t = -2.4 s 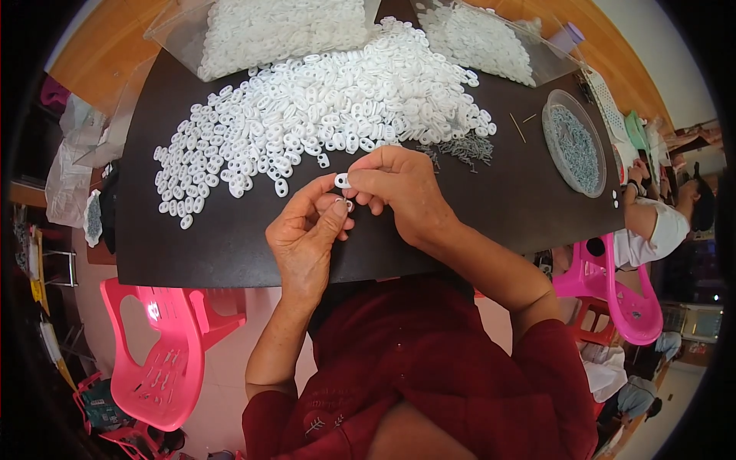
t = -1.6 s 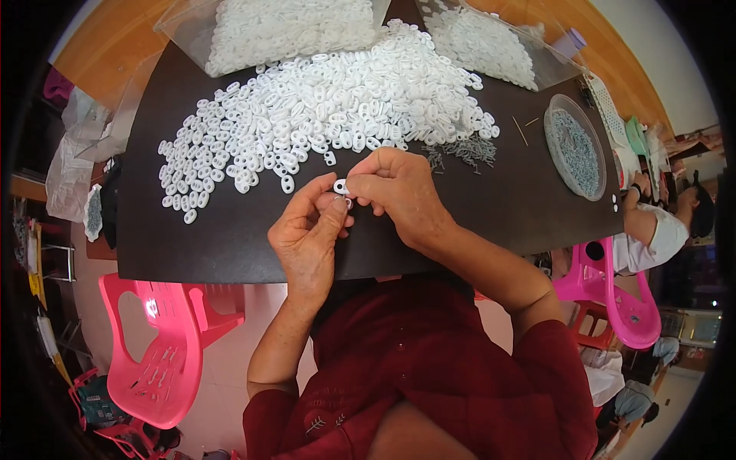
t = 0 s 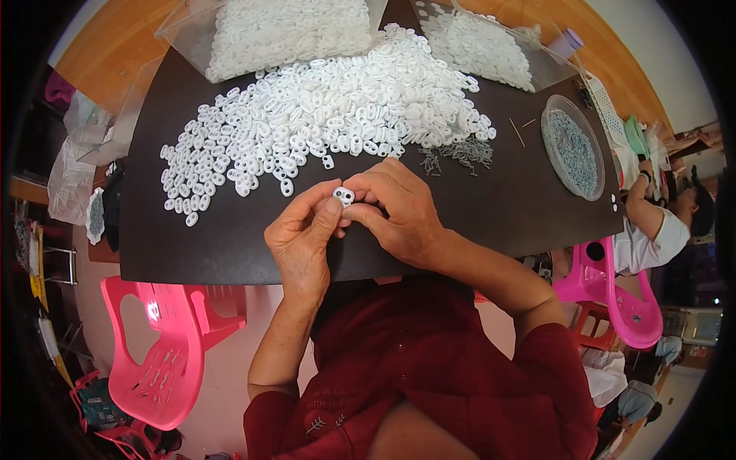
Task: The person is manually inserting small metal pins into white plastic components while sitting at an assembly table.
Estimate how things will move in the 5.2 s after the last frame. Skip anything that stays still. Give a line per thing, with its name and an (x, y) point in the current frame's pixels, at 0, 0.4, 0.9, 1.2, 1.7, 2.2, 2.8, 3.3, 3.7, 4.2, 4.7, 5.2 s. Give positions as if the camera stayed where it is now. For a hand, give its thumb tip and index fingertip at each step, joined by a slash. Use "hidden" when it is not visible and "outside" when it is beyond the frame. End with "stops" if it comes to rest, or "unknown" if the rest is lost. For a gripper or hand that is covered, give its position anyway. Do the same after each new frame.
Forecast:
left hand: (336, 199)/(335, 183) (340, 209)/(339, 185) (344, 213)/(337, 187) stops

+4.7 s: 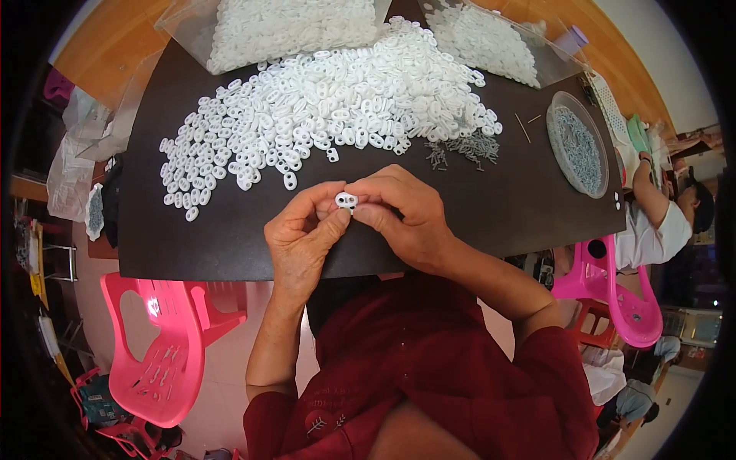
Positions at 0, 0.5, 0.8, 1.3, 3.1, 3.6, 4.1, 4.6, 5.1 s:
left hand: (346, 213)/(343, 187) (348, 212)/(342, 188) (345, 210)/(342, 184) (344, 208)/(341, 184) (335, 206)/(336, 186) (332, 206)/(334, 186) (327, 206)/(329, 187) (332, 205)/(334, 185) (336, 210)/(340, 194)

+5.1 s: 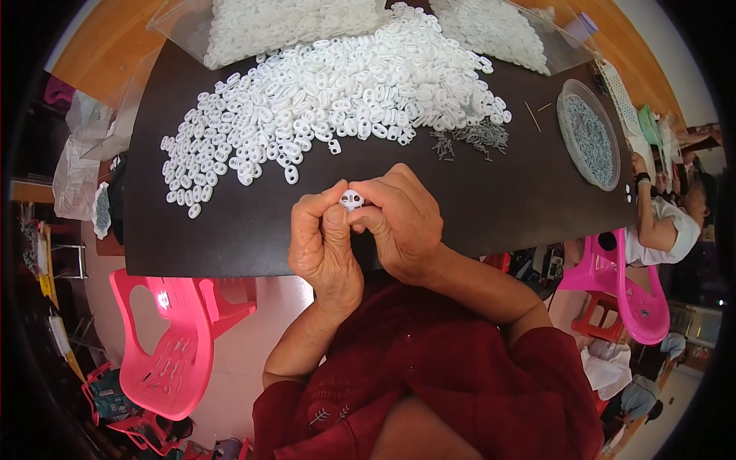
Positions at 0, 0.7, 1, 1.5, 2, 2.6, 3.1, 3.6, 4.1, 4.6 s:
white oval two-hole plastic piece: (335, 146) (335, 146) (335, 146) (335, 146) (335, 146) (335, 146) (335, 146) (350, 159) (366, 173) (387, 185)
left hand: (338, 205)/(341, 187) (339, 202)/(346, 184) (341, 204)/(338, 176) (314, 183)/(313, 169) (340, 164)/(336, 160) (330, 149)/(322, 145) (325, 163)/(335, 148) (337, 168)/(332, 157) (351, 179)/(350, 175) (376, 189)/(375, 184)
right hand: (357, 206)/(359, 187) (363, 201)/(366, 187) (430, 128)/(429, 124) (530, 11)/(533, 2) (475, 118)/(475, 108) (450, 162)/(453, 156) (454, 166)/(454, 156) (450, 169)/(451, 159) (454, 157)/(458, 155) (449, 153)/(451, 149)

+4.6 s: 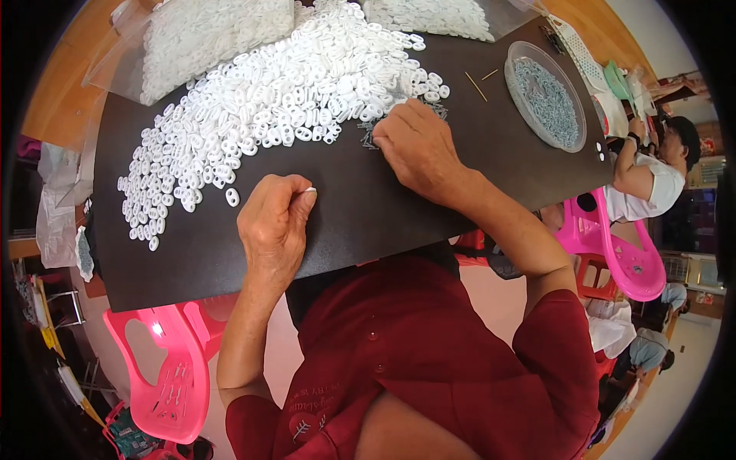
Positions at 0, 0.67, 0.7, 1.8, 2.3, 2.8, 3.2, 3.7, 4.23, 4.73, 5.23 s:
white oval two-hole plastic piece: (311, 190) (304, 193) (306, 195) (289, 195) (291, 200) (291, 202) (281, 200) (276, 197) (275, 200) (278, 197) (274, 204)
right hand: (383, 141)/(383, 137) (398, 128)/(393, 122) (396, 131)/(391, 125) (324, 188)/(320, 174) (321, 191)/(315, 175) (318, 192)/(314, 180) (316, 193)/(311, 184) (306, 188)/(307, 186) (305, 187)/(308, 191) (311, 185)/(312, 184) (306, 190)/(310, 195)

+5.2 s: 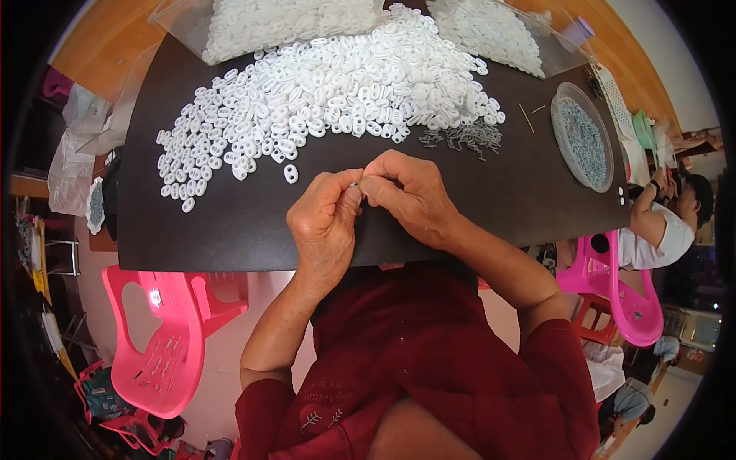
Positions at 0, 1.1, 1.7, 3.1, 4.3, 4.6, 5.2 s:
white oval two-hole plastic piece: (354, 185) (326, 179) (269, 201) (339, 165) (355, 184) stops
white oval two-hole plastic piece: (291, 174) (291, 174) (291, 174) (364, 176) (370, 159) (366, 160) (355, 169)
small metal pin: hidden hidden hidden (348, 159) (362, 177) (359, 175) hidden
left hand: (357, 188)/(359, 176) (319, 179)/(318, 164) (270, 199)/(268, 184) (340, 166)/(339, 152) (355, 187)/(353, 171) (354, 187)/(350, 166) (349, 185)/(346, 164)
right hand: (369, 182)/(370, 188) (338, 282)/(316, 266) (378, 424)/(358, 424) (364, 186)/(367, 175) (380, 153)/(374, 158) (377, 155)/(370, 160) (370, 163)/(364, 166)

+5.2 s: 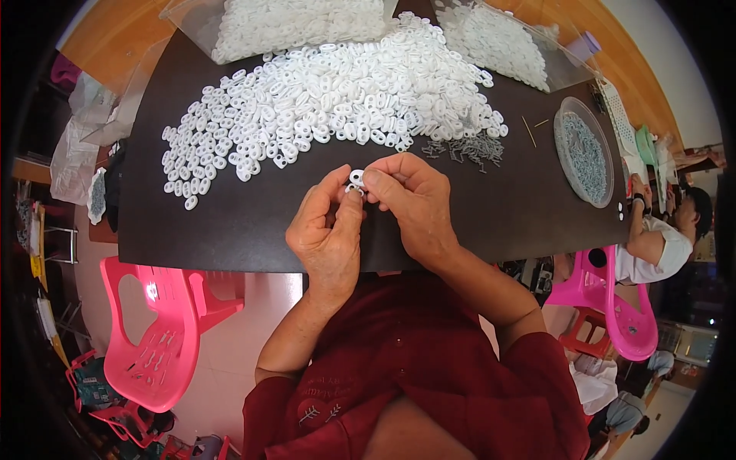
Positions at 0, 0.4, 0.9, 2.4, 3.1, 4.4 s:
white oval two-hole plastic piece: (354, 190) (355, 191) (353, 192) (349, 198) (348, 203) (342, 207)
white oval two-hole plastic piece: (358, 177) (355, 182) (354, 180) (348, 187) (348, 194) (345, 201)
left hand: (351, 192)/(348, 171) (352, 191)/(350, 166) (347, 188)/(348, 166) (343, 198)/(339, 170) (344, 202)/(339, 179) (332, 203)/(333, 185)
right hand: (372, 172)/(366, 174) (368, 180)/(365, 180) (366, 198)/(364, 166) (360, 206)/(358, 180) (355, 205)/(354, 179) (352, 209)/(356, 186)

